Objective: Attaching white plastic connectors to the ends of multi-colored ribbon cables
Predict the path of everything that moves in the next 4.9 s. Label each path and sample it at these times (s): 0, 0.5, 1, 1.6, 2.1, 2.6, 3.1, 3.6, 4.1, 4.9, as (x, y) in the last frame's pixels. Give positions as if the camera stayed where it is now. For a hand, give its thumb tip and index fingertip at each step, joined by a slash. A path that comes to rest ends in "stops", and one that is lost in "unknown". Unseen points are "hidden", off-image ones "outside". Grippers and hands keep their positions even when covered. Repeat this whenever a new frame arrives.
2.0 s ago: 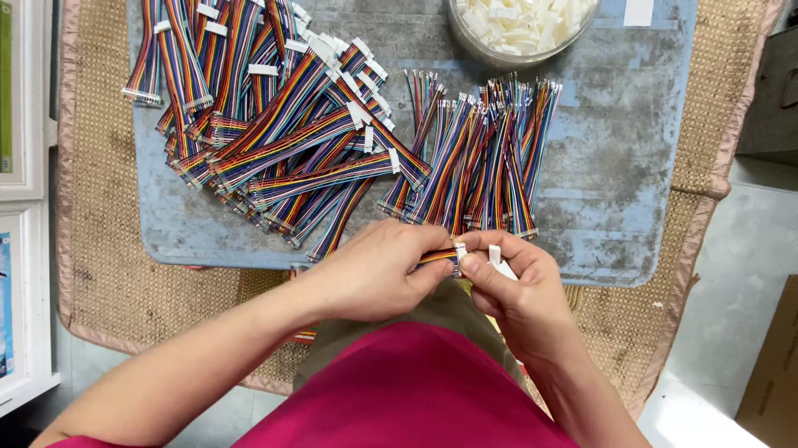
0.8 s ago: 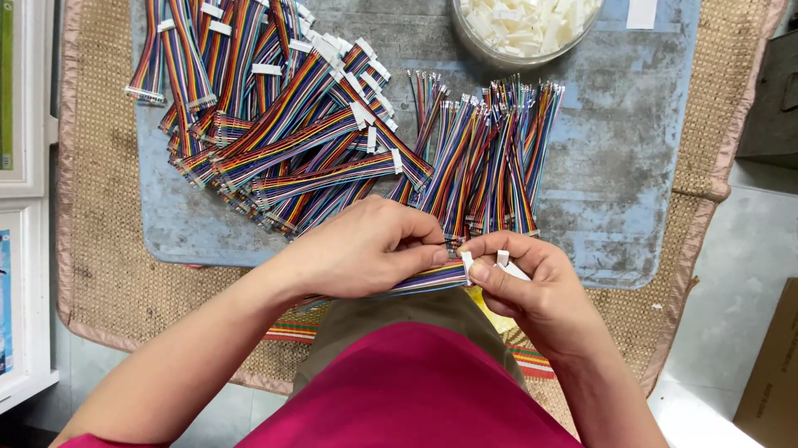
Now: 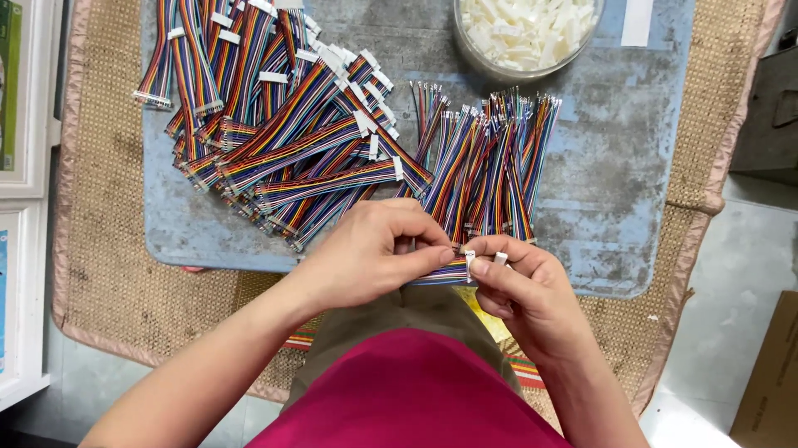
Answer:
rainbow ribbon cable: (418, 277) (411, 290) (413, 286) (323, 157) (315, 140) (315, 140) (315, 140) (315, 140) hidden hidden
pile of ribbon cables with white connectors: (281, 129) (281, 129) (281, 129) (281, 129) (269, 109) (274, 119) (265, 123) (269, 122) (259, 91) (347, 116)
bundle of bare-ended ribbon cables: (484, 168) (484, 168) (484, 168) (484, 168) (484, 168) (547, 205) (524, 257) stops
handful of white plastic connectors: (503, 260) (503, 264) (501, 264) (586, 221) (569, 228) (585, 231) (576, 234) (574, 233) (582, 229) hidden
left hand: (448, 255)/(448, 258) (453, 262)/(436, 265) (456, 260)/(438, 262) (391, 164)/(422, 139) (398, 175)/(400, 169) (449, 231)/(447, 190) (305, 270)/(326, 228) (258, 135)/(243, 96) (341, 169)/(316, 72) (304, 126)/(270, 70)
right hand: (473, 269)/(463, 254) (476, 275)/(465, 258) (471, 273)/(461, 258) (571, 195)/(567, 193) (558, 204)/(554, 200) (574, 206)/(568, 205) (567, 213)/(561, 211) (565, 212)/(558, 212) (574, 207)/(564, 206) (390, 163)/(441, 145)

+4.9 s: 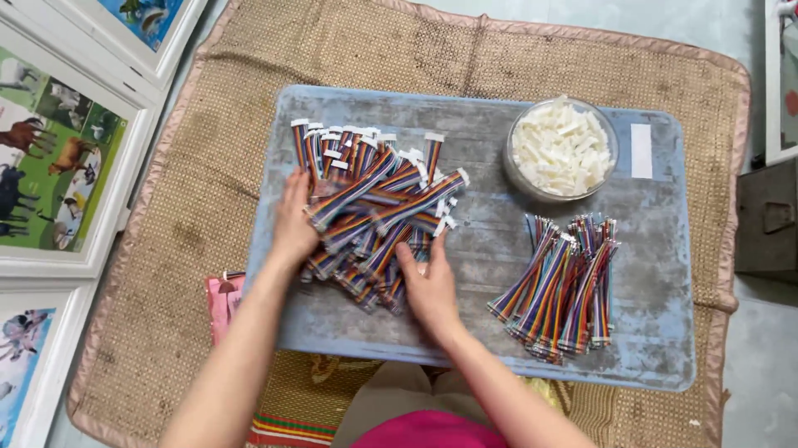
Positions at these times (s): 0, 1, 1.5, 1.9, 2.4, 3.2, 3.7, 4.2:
rainbow ribbon cable: hidden (444, 268) (452, 269) (427, 279) (440, 278) (426, 366) (434, 373) (424, 375)
pile of ribbon cables with white connectors: (368, 212) (320, 193) stops
handful of white plastic connectors: hidden hidden hidden (486, 375) (486, 357) hidden hidden hidden
left hand: (328, 217)/(306, 176) (438, 280)/(414, 265) (452, 283)/(445, 286) (450, 316)/(441, 322) (464, 317)/(468, 322) (472, 327)/(470, 337) (470, 346)/(474, 349) (473, 347)/(471, 355)
right hand: (398, 247)/(439, 235) (469, 307)/(463, 305) (450, 327)/(448, 334) (482, 326)/(449, 354) (455, 343)/(445, 350) (498, 319)/(476, 319) (486, 310)/(470, 335) (480, 313)/(457, 316)

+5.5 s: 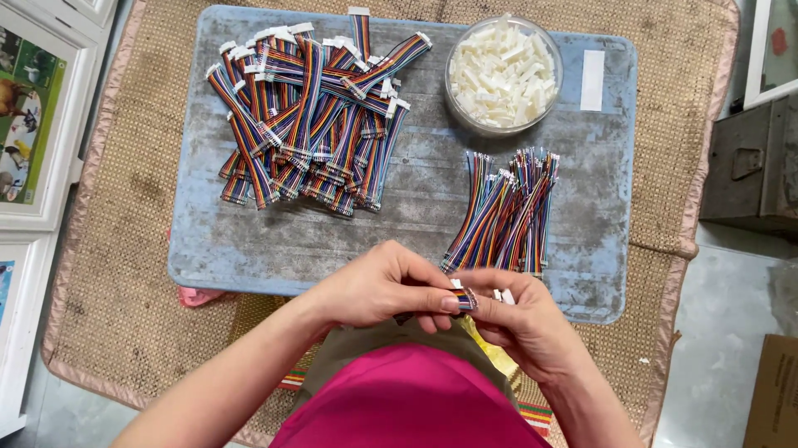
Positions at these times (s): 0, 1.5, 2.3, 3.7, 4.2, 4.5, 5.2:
rainbow ribbon cable: (418, 305) (392, 295) (398, 290) (388, 291) (448, 241) (451, 240) (405, 144)
handful of white plastic connectors: (504, 296) (526, 291) (520, 300) (497, 293) (552, 266) (527, 275) (553, 269)
white plastic connector: hidden (474, 287) (471, 286) (450, 280) (511, 250) (506, 235) (413, 90)
left hand: (455, 305)/(461, 313) (458, 297)/(442, 309) (449, 294)/(435, 316) (436, 282)/(424, 301) (438, 126)/(443, 126) (448, 247)/(447, 260) (482, 252)/(463, 238)
right hand: (464, 303)/(453, 284) (479, 293)/(471, 281) (471, 295)/(473, 283) (448, 286)/(447, 278) (512, 244)/(512, 242) (529, 231)/(501, 232) (516, 245)/(516, 239)

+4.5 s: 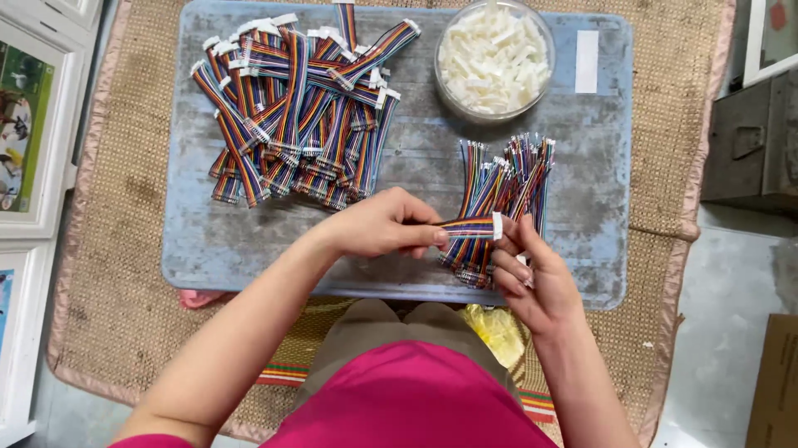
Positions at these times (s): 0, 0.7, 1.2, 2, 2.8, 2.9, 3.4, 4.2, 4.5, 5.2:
rainbow ribbon cable: (443, 231) (394, 135) stops
rainbow ribbon cable: hidden (482, 213) (471, 224) (464, 215) (422, 300) (422, 303) (432, 280) (413, 282) (394, 288) (396, 303)
handful of white plastic connectors: (524, 264) (550, 257) (502, 285) (490, 301) (534, 259) (532, 261) (526, 271) (494, 278) (498, 286) hidden
white plastic connector: (497, 225) (400, 78) stops
white plastic connector: hidden hidden hidden hidden hidden hidden hidden hidden (467, 256) (469, 282)
left hand: (441, 239)/(441, 252) (477, 242)/(458, 229) (444, 217)/(452, 232) (467, 267)/(478, 266) (475, 269)/(475, 277) (479, 273)/(479, 274) (473, 256)/(476, 263) (453, 250)/(456, 254) (437, 268)/(443, 269) (449, 299)/(457, 298)
right hand: (524, 219)/(495, 221) (511, 234)/(512, 228) (461, 270)/(456, 279) (448, 284)/(467, 326) (483, 230)/(460, 235) (482, 225)/(457, 237) (486, 229)/(466, 241) (494, 222)/(463, 211) (475, 254)/(461, 231) (476, 290)/(462, 278)

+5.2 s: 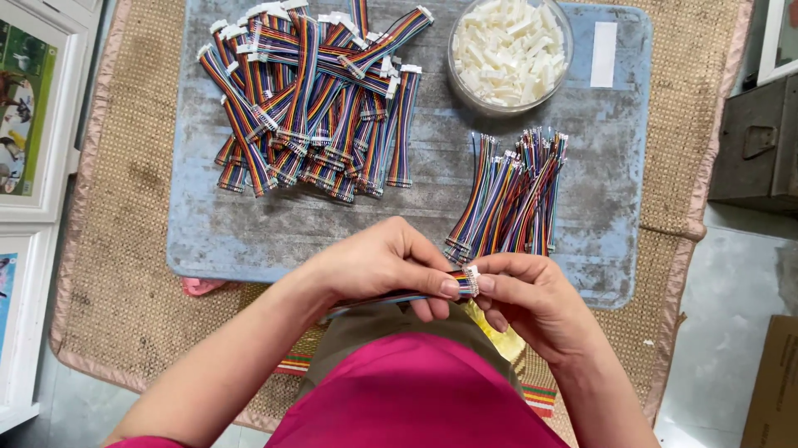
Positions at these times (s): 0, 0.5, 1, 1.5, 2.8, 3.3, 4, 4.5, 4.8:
rainbow ribbon cable: (399, 296) (393, 292) (392, 290) (385, 295) (384, 303) (383, 301) (381, 300) (384, 303) (383, 307)
white plastic connector: (473, 276) (471, 278) (472, 285) (470, 286) (469, 291) stops
left hand: (453, 294)/(461, 292) (449, 295)/(459, 292) (450, 297)/(456, 297) (453, 299)/(456, 303) (450, 305)/(457, 304) (449, 305)/(456, 302) (454, 307)/(447, 313) (449, 313)/(455, 306) (452, 314)/(456, 309)

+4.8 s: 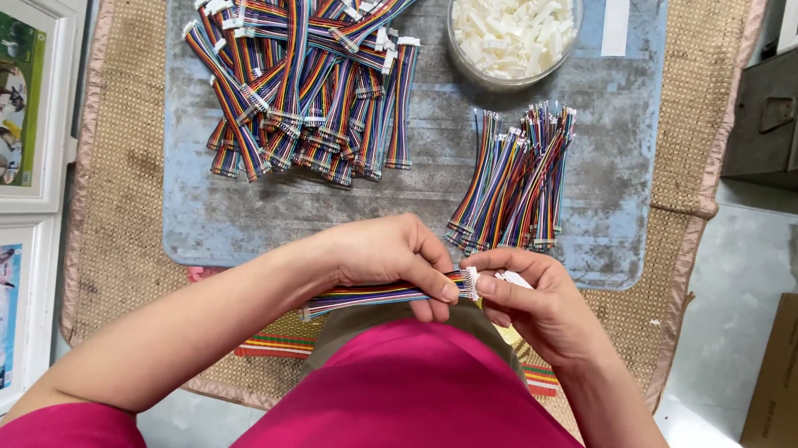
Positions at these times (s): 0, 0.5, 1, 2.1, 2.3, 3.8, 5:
rainbow ribbon cable: (384, 295) (380, 289) (383, 296) (406, 275) (403, 263) (411, 132) (411, 132)
rainbow ribbon cable: hidden hidden hidden hidden (481, 165) (481, 165) (451, 191)
white plastic connector: (471, 283) (468, 280) (464, 271) (473, 257) (470, 254) (430, 74) (430, 74)
left hand: (453, 302)/(458, 297) (449, 294)/(455, 291) (452, 290)/(445, 299) (445, 263)/(451, 277) (450, 255)/(450, 273) (457, 210)/(441, 212) (469, 232)/(482, 227)
right hand: (479, 286)/(467, 267) (475, 285)/(468, 263) (464, 280)/(466, 264) (475, 268)/(473, 255) (468, 255)/(468, 245) (481, 236)/(477, 219) (458, 271)/(447, 280)

